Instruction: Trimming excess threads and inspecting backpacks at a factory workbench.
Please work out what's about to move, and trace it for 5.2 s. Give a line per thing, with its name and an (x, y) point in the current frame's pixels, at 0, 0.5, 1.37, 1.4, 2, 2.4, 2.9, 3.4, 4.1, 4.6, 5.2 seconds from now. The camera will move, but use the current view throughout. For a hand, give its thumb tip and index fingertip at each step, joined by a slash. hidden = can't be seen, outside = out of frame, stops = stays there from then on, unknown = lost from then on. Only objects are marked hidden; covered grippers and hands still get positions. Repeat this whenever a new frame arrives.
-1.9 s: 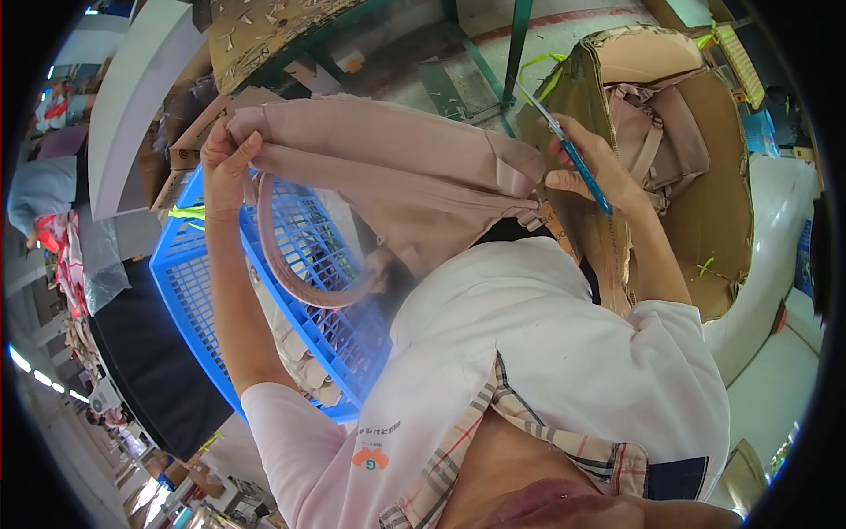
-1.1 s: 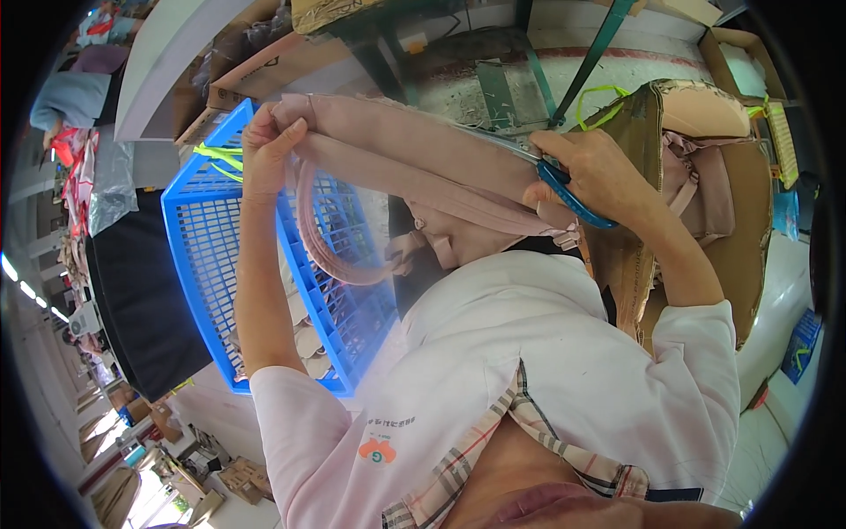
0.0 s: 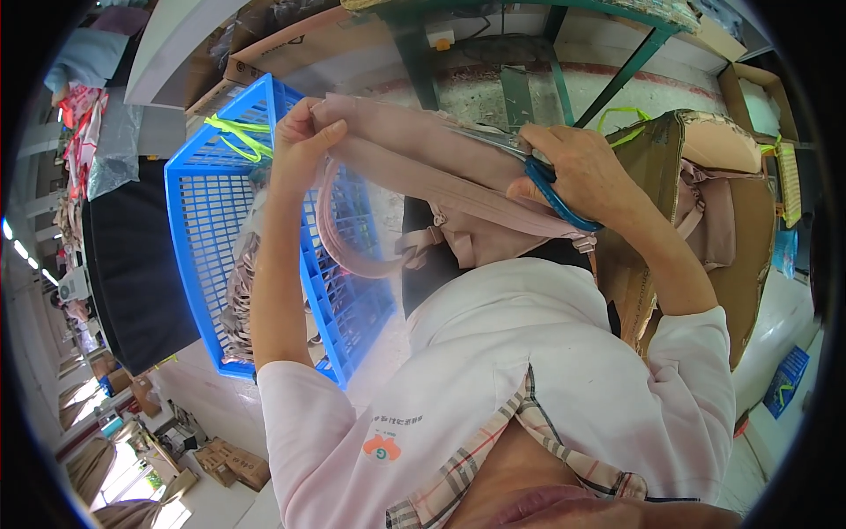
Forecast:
scissors with blue and orange handles: (527, 159) (515, 157) (511, 149) (512, 150) (538, 108) (526, 103) (533, 87) (578, 67) (585, 4) outside (651, 76)
pink backpack panel with straps: (447, 172) (441, 175) (444, 176) (444, 175) (482, 169) (484, 168) (492, 165) (514, 150) (466, 33) (490, 23) (517, 37)
left hand: (342, 126)/(337, 109) (344, 131)/(338, 111) (359, 127)/(351, 106) (360, 126)/(353, 104) (406, 95)/(400, 69) (411, 92)/(412, 71) (427, 88)/(428, 69) (480, 60)/(471, 49) outside outside outside
right hand: (517, 193)/(532, 144) (501, 189)/(523, 141) (497, 184)/(522, 134) (497, 184)/(520, 133) (517, 162)/(531, 77) (508, 150)/(524, 77) (515, 123)/(539, 67) (560, 95)/(575, 42) (550, 13)/(541, 7) outside (619, 76)/(611, 46)

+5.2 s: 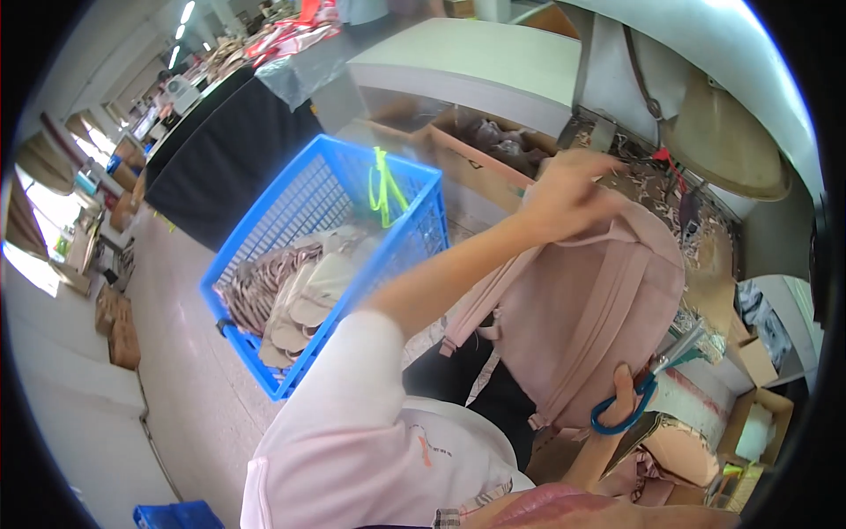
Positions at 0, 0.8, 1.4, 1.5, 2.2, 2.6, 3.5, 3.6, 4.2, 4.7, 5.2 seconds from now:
scissors with blue and orange handles: (649, 380) (619, 392) (618, 390) (617, 392) (609, 396) (610, 371) (615, 390) (610, 392) (604, 378) (585, 373) (573, 363)
pink backpack panel with straps: (588, 311) (515, 294) (526, 359) (524, 360) (522, 371) (520, 372) (505, 363) (506, 363) (504, 362) (500, 364) (496, 364)
left hand: (614, 203)/(609, 164) (484, 225)/(494, 217) (522, 319)/(529, 306) (519, 322)/(528, 308) (518, 337)/(532, 324) (523, 349)/(541, 333) (453, 273)/(458, 253) (452, 273)/(457, 253) (452, 276)/(456, 257) (441, 284)/(442, 265) (438, 291)/(438, 269)
right hand: (626, 369)/(641, 347) (600, 388)/(617, 364) (586, 421)/(629, 368) (589, 418)/(627, 374) (591, 417)/(623, 393) (585, 391)/(608, 363) (586, 424)/(619, 374) (583, 428)/(614, 378) (582, 406)/(614, 366) (564, 401)/(593, 375) (550, 394)/(582, 363)

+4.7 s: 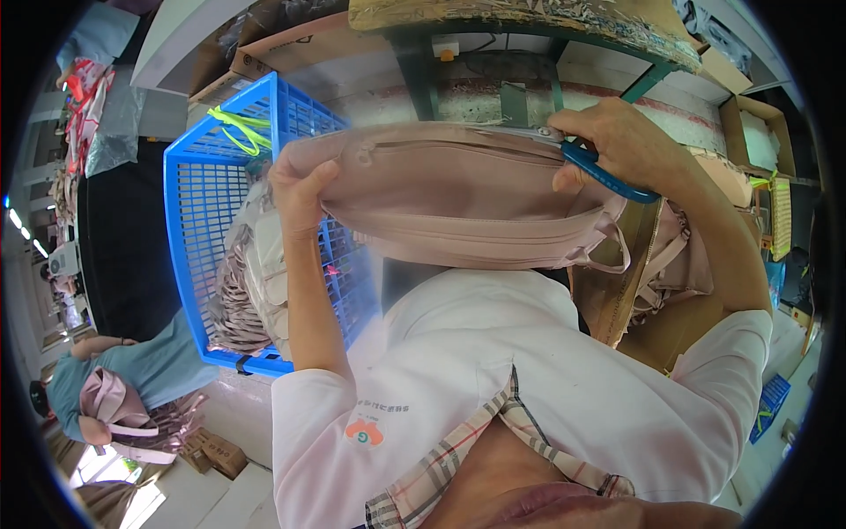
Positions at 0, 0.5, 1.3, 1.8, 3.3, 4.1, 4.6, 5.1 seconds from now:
scissors with blue and orange handles: (562, 144) (540, 141) (503, 139) (468, 143) (388, 165) (342, 218) (500, 97) (624, 94)
pink backpack panel with straps: (463, 193) (458, 196) (448, 208) (450, 211) (450, 235) (286, 253) (318, 215) (393, 137)
left hand: (335, 165)/(321, 147) (336, 175)/(320, 155) (338, 184)/(323, 163) (340, 190)/(325, 168) (349, 197)/(336, 179) (359, 266)/(332, 265) (274, 287)/(269, 278) (115, 135)/(124, 125)
right hand: (561, 190)/(574, 142) (540, 193)/(550, 134) (510, 194)/(518, 130) (477, 201)/(491, 133) (402, 218)/(422, 155) (356, 298)/(321, 181) (451, 136)/(455, 77) (622, 103)/(561, 72)

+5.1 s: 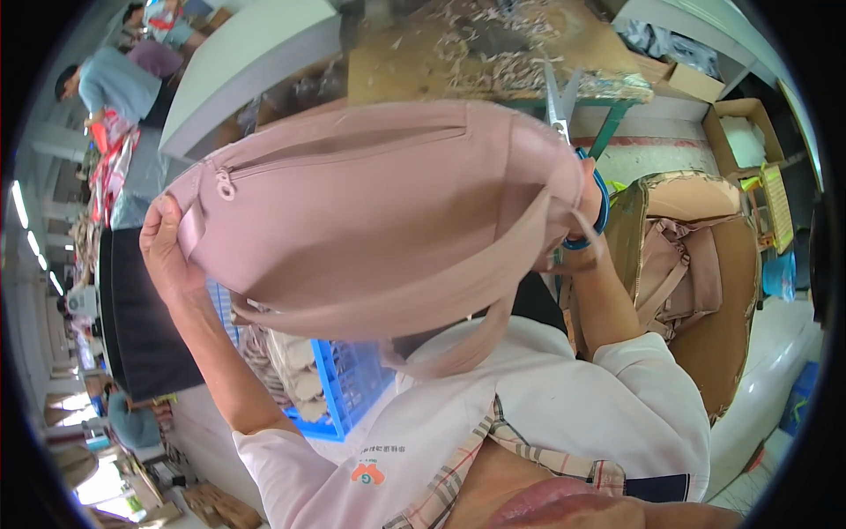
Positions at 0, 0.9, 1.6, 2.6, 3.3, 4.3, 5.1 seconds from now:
scissors with blue and orange handles: (571, 148) (545, 54) (561, 59) (447, 38) (619, 101) (629, 121) (646, 141)
pink backpack panel with straps: (383, 218) (388, 108) (401, 105) (329, 299) (438, 158) (468, 129) (488, 141)
left hand: (167, 201)/(174, 194) (247, 45)/(253, 47) (268, 25)/(271, 28) (262, 215)/(266, 192) (333, 91)/(328, 81) (427, 20)/(422, 9) (458, 31)/(454, 22)
right hand: (569, 157)/(518, 142) (510, 57)/(510, 48) (529, 64)/(529, 51) (392, 64)/(388, 6) (591, 122)/(581, 89) (611, 120)/(597, 103) (631, 146)/(620, 128)

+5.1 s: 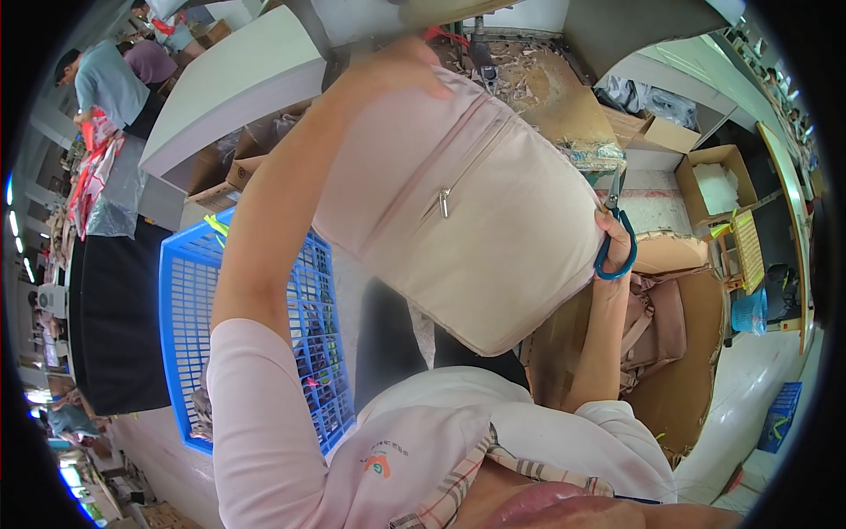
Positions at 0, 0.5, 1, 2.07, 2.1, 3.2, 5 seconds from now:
scissors with blue and orange handles: (613, 209) (625, 217) (580, 200) (564, 137) (564, 137) (535, 103) hidden
pink backpack panel with straps: (456, 209) (455, 223) (300, 282) (392, 174) (393, 173) (385, 169) (628, 343)
left hand: (438, 94)/(435, 83) (406, 142)/(407, 109) (184, 285)/(173, 251) (271, 200)/(285, 188) (273, 198)/(287, 187) (265, 199)/(282, 188) (297, 318)/(276, 309)
right hand: (598, 215)/(589, 196) (605, 229)/(600, 197) (489, 79)/(493, 32) (526, 158)/(536, 133) (527, 156)/(536, 132) (503, 129)/(509, 109) (728, 257)/(750, 220)

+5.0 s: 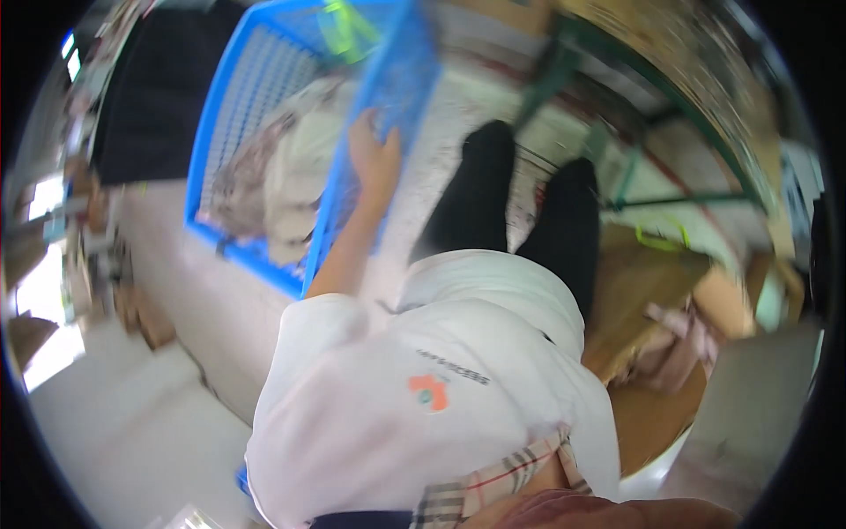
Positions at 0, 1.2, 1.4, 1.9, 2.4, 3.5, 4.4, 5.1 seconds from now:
scissors with blue and orange handles: hidden (660, 230) (654, 232) (568, 193) (544, 126) (652, 288) (608, 212) (593, 201)
pink backpack panel with straps: (311, 156) (311, 156) (321, 181) (303, 181) (367, 93) (476, 133) (464, 131) (456, 143)
blue plastic basket of backpack panels: (307, 145) (328, 196) (332, 202) stops
left hand: (395, 132)/(372, 114) (403, 216)/(393, 209) (340, 210)/(328, 218) (293, 179)/(291, 162) (102, 211)/(107, 183) (386, 10)/outside (349, 51)/(338, 17) (350, 72)/(331, 37)
right hand: (777, 358)/(800, 352) (646, 231)/(650, 205) (639, 239)/(646, 213) (539, 213)/(552, 165) (481, 122)/(523, 44) (626, 302)/(639, 265) (578, 251)/(603, 194) (561, 227)/(595, 185)

